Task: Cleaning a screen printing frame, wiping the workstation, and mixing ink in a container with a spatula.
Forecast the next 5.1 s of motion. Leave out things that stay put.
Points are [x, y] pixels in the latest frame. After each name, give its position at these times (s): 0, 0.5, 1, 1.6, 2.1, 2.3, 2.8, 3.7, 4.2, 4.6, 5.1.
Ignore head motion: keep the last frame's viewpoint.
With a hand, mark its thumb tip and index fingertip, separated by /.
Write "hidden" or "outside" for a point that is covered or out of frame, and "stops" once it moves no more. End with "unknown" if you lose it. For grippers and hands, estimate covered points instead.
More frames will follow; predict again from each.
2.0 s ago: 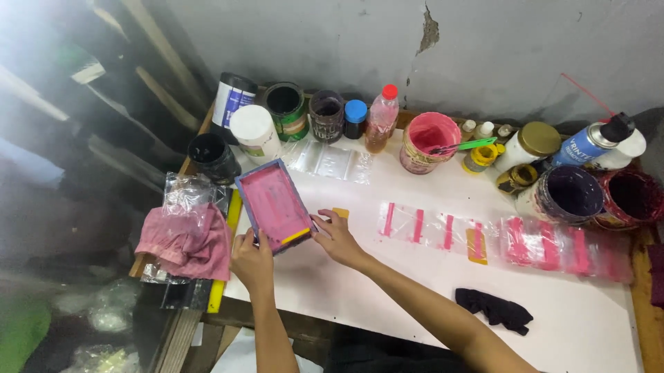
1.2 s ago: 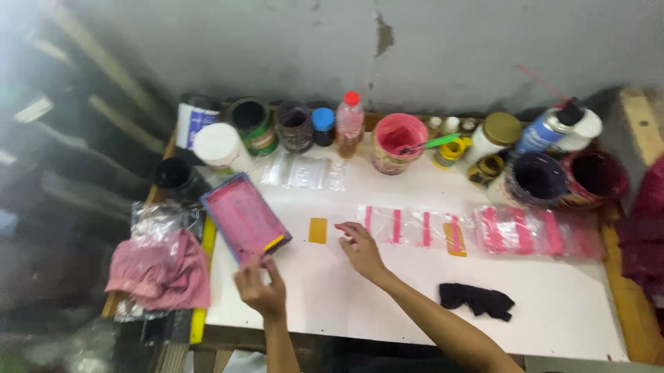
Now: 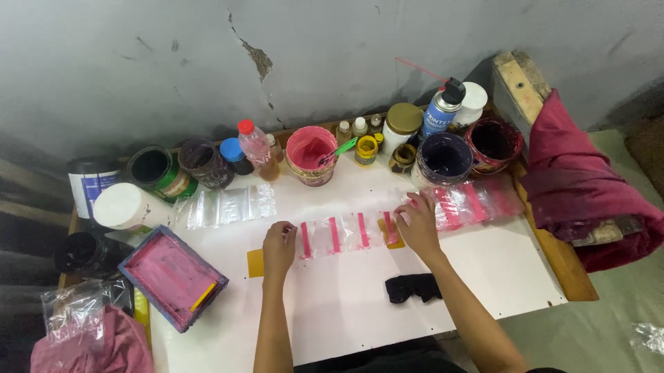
clear plastic strip with pink stripes: [348, 232] [354, 219] [442, 209] [452, 207] stops
black cloth: [413, 287] [413, 287] [413, 287] [413, 287] [407, 287] [377, 280] [348, 269] [365, 250] [368, 263] [331, 269] [335, 238]
left hand: [293, 229]/[292, 228] [292, 220]/[288, 212] [383, 203]/[379, 193] [403, 199]/[399, 191] [367, 274]/[364, 268] [366, 289]/[361, 271] [339, 262]/[330, 256] [347, 258]/[331, 255] [338, 268]/[330, 261] [296, 268]/[293, 261] [291, 268]/[288, 262]
right hand: [396, 214]/[398, 212] [417, 210]/[417, 204] [502, 189]/[504, 176] [494, 186]/[508, 166] [412, 298]/[403, 277] [378, 280]/[367, 265] [349, 257]/[347, 251] [387, 229]/[383, 228] [371, 259]/[373, 240] [313, 283]/[309, 253] [320, 234]/[327, 211]

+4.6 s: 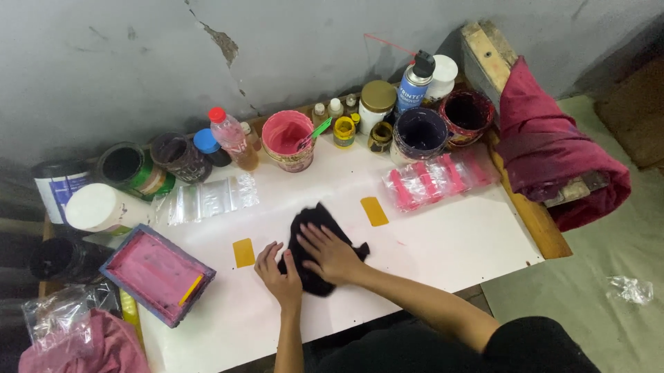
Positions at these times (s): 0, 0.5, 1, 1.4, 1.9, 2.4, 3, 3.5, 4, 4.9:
black cloth: [320, 250] [323, 220] [322, 210] [387, 253] [332, 265] [379, 266] [372, 259] [338, 270] [348, 250] [357, 231]
right hand: [303, 265]/[297, 237] [307, 218]/[312, 194] [326, 207]/[324, 184] [404, 267]/[394, 240] [325, 289]/[313, 259] [392, 264]/[380, 249] [372, 251]/[361, 235] [331, 264]/[323, 248] [339, 246]/[334, 229] [352, 236]/[362, 209]

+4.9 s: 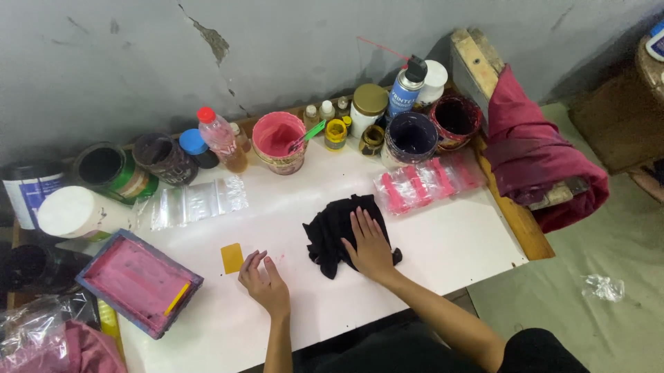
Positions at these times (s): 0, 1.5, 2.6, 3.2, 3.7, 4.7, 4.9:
black cloth: [348, 235] [308, 216] [304, 275] [305, 282] [284, 256] [281, 286] [314, 249]
left hand: [266, 260]/[265, 254] [262, 261]/[262, 255] [232, 279]/[229, 276] [229, 279]/[227, 277] [233, 277]/[231, 274] [234, 270]/[228, 266] [270, 233]/[241, 228]
right hand: [342, 240]/[353, 213] [288, 225]/[293, 195] [306, 250]/[290, 244] [286, 285]/[271, 274] [256, 272]/[251, 244] [268, 299]/[249, 290] [291, 250]/[282, 236]

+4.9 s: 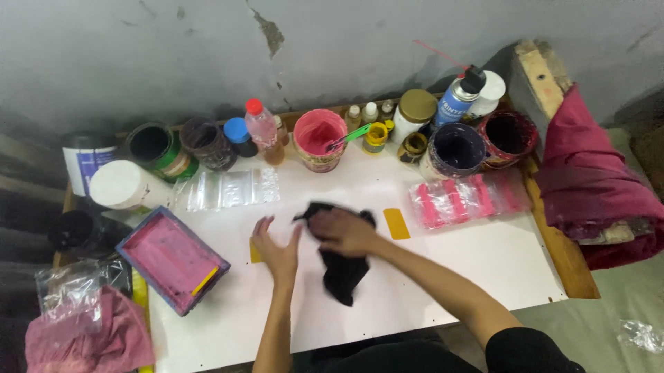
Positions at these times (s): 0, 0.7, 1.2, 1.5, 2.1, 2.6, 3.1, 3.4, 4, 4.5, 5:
black cloth: [340, 249] [377, 254] [336, 173] [324, 185] [348, 208] [364, 262] [377, 208] [378, 201] [385, 236] [413, 285] [385, 280]
pink ink tub: [320, 139] [322, 155] [297, 232] [296, 230] [295, 229] [295, 229] [296, 228] [296, 230] [295, 233] [284, 231] [288, 234]
green-handled spatula: [351, 136] [351, 136] [327, 230] [325, 226] [328, 224] [332, 229] [335, 229] [336, 230] [333, 236] [320, 234] [323, 237]
left hand: [299, 226]/[272, 218] [349, 165]/[309, 139] [325, 244]/[271, 222] [324, 243]/[276, 215] [324, 242]/[276, 216] [330, 240]/[280, 214] [326, 241]/[278, 218] [325, 242]/[277, 218] [327, 243]/[283, 218] [325, 234]/[276, 218] [334, 241]/[288, 223]
right hand: [318, 247]/[311, 232] [356, 247]/[354, 223] [313, 162]/[320, 142] [306, 200]/[295, 184] [332, 205]/[326, 186] [344, 256]/[352, 230] [361, 200]/[390, 182] [352, 187]/[381, 166] [361, 223]/[371, 197] [393, 269]/[395, 245] [350, 271]/[374, 245]

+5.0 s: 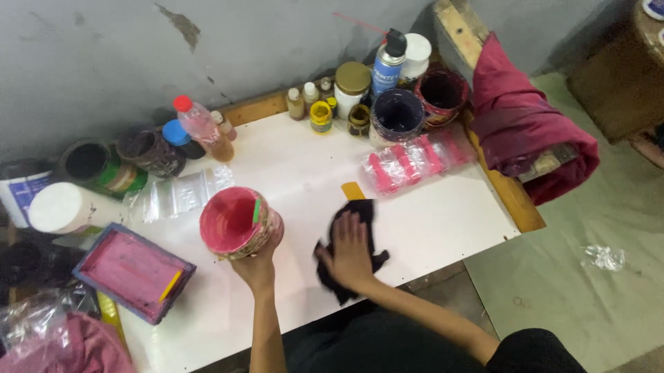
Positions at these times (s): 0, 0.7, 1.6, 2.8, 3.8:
black cloth: [350, 251] [258, 290] [412, 235] [397, 232] [397, 232]
pink ink tub: [240, 224] [243, 209] [282, 212] [307, 221] [294, 218]
green-handled spatula: [256, 214] [271, 195] [317, 209] [334, 207] [309, 215]
left hand: [286, 222]/[238, 213] [283, 217]/[226, 202] [314, 221]/[267, 194] [312, 229]/[291, 217] [312, 226]/[259, 207]
right hand: [317, 251]/[336, 221] [239, 296]/[234, 272] [391, 223]/[384, 207] [363, 221]/[347, 209] [332, 231]/[329, 227]

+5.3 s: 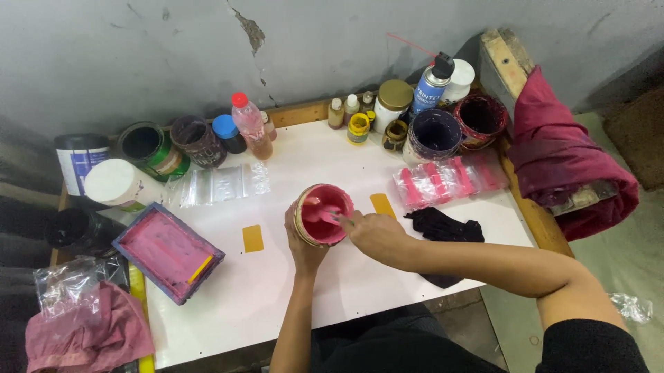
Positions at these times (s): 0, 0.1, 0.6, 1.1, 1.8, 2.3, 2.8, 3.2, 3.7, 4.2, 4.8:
green-handled spatula: [334, 217] [338, 213] [351, 225] [338, 221] [322, 201] [332, 206] [334, 212] [342, 214] [337, 226] [347, 216] [347, 230]
left hand: [336, 220]/[298, 205] [337, 220]/[301, 205] [340, 228]/[310, 209] [336, 220]/[300, 204] [343, 230]/[303, 203] [344, 228]/[296, 204] [341, 226]/[301, 205] [342, 223]/[306, 204] [340, 223]/[304, 203] [338, 224]/[306, 209] [341, 229]/[311, 213]
right hand: [360, 227]/[355, 227] [358, 223]/[353, 222] [371, 240]/[368, 240] [355, 224]/[356, 233] [337, 216]/[337, 219] [348, 213]/[346, 219] [351, 222]/[348, 224] [362, 226]/[352, 222] [357, 235]/[355, 242] [364, 225]/[358, 223] [359, 233]/[365, 242]

